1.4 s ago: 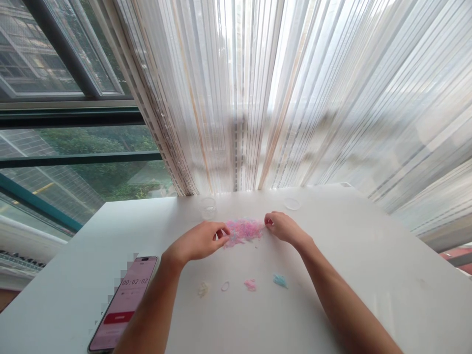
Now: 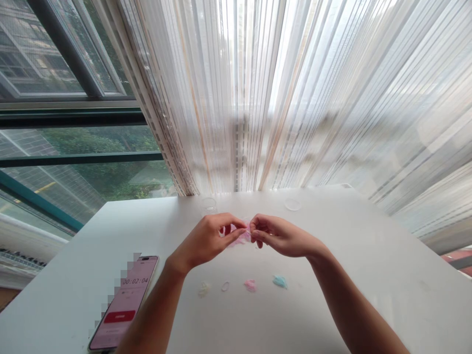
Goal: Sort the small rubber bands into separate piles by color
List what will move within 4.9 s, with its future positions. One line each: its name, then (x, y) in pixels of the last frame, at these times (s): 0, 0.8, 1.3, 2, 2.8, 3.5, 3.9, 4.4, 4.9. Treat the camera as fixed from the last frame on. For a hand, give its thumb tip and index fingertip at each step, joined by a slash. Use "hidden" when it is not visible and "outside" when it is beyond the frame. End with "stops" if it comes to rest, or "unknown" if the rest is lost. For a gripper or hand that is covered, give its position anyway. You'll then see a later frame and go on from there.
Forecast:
right hand: (252, 233)/(253, 238) (249, 233)/(248, 235) (249, 231)/(248, 233) (248, 230)/(246, 230) (247, 229)/(246, 231) (246, 229)/(244, 230) stops

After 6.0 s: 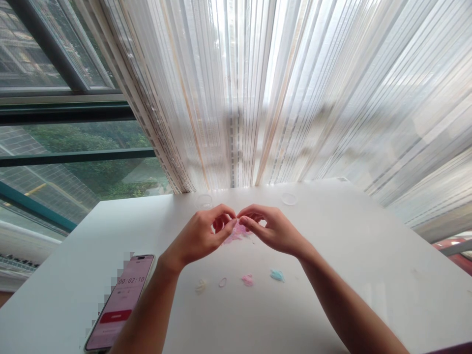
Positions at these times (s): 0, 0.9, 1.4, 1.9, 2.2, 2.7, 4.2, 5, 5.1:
small yellow rubber band: (237, 218) (238, 219) (239, 221) (237, 223) (235, 223) (233, 224) (212, 262) (204, 284) (204, 284)
left hand: (236, 222)/(234, 224) (234, 222)/(233, 225) (237, 225)/(236, 227) (233, 225)/(233, 229) (232, 226)/(230, 231) (230, 227)/(230, 232) (210, 233)/(210, 229) (211, 233)/(210, 235) (211, 233)/(209, 235)
right hand: (241, 219)/(238, 223) (243, 221)/(242, 226) (241, 225)/(241, 229) (241, 227)/(240, 234) (240, 227)/(239, 232) (239, 227)/(237, 230) (216, 262)/(214, 265) (210, 280)/(209, 287) (210, 279)/(210, 285)

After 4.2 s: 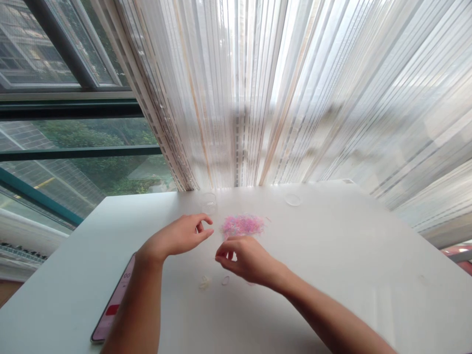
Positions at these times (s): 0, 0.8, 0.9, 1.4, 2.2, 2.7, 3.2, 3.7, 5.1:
small yellow rubber band: (216, 260) (207, 281) (207, 281) hidden hidden hidden hidden hidden hidden
small yellow rubber band: hidden hidden hidden hidden (269, 223) (269, 222) (269, 222) (270, 222) (246, 257)
left hand: (214, 231)/(214, 227) (216, 231)/(214, 233) (215, 231)/(213, 233) (214, 232)/(212, 236) (215, 230)/(220, 223) (218, 229)/(217, 232) (220, 231)/(220, 232) (224, 233)/(222, 233) (237, 259)/(241, 260)
right hand: (220, 260)/(217, 262) (213, 278)/(212, 284) (213, 277)/(213, 283) (222, 266)/(219, 271) (273, 223)/(271, 229) (272, 223)/(271, 230) (273, 223)/(271, 230) (271, 224)/(268, 231) (251, 260)/(248, 263)

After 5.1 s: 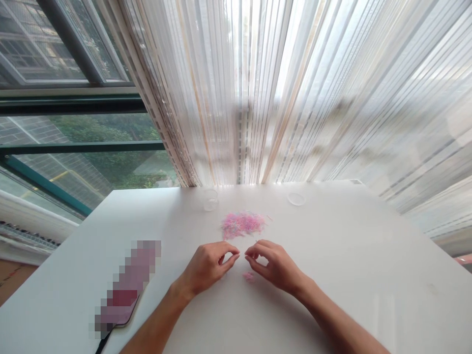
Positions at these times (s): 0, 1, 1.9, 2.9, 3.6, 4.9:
small yellow rubber band: (244, 255) (237, 303) stops
left hand: (235, 256)/(239, 257) (232, 308)/(232, 294) (233, 309)/(238, 307) (234, 312)/(240, 307) (233, 309)/(235, 304) (233, 307)/(235, 309)
right hand: (249, 258)/(247, 261) (243, 306)/(239, 311) (244, 308)/(240, 312) (244, 310)/(240, 314) (245, 308)/(242, 313) (245, 305)/(244, 313)

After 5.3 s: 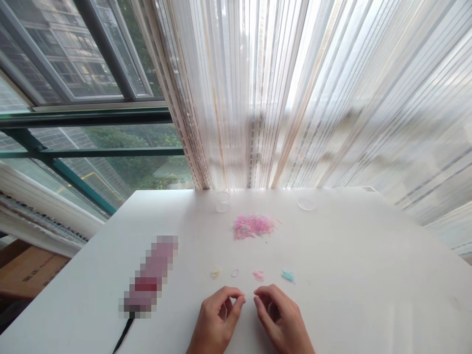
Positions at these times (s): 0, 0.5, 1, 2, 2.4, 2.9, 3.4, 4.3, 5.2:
small yellow rubber band: (247, 296) (213, 274) (215, 273) (218, 272) hidden hidden hidden hidden hidden
small pale rubber band: hidden hidden hidden hidden hidden hidden (259, 211) (262, 294) (252, 296)
left hand: (243, 299)/(244, 302) (209, 277)/(209, 275) (212, 277)/(211, 276) (214, 277)/(215, 269) (212, 276)/(212, 266) (228, 296)/(230, 294) (238, 296)/(241, 299) (239, 298)/(242, 298) (248, 299)/(249, 303)
right hand: (256, 298)/(254, 301) (257, 299)/(254, 304) (256, 299)/(253, 307) (256, 303)/(252, 308) (263, 303)/(259, 311) (277, 211)/(273, 213) (262, 212)/(260, 213) (266, 290)/(267, 298) (259, 304)/(255, 306)

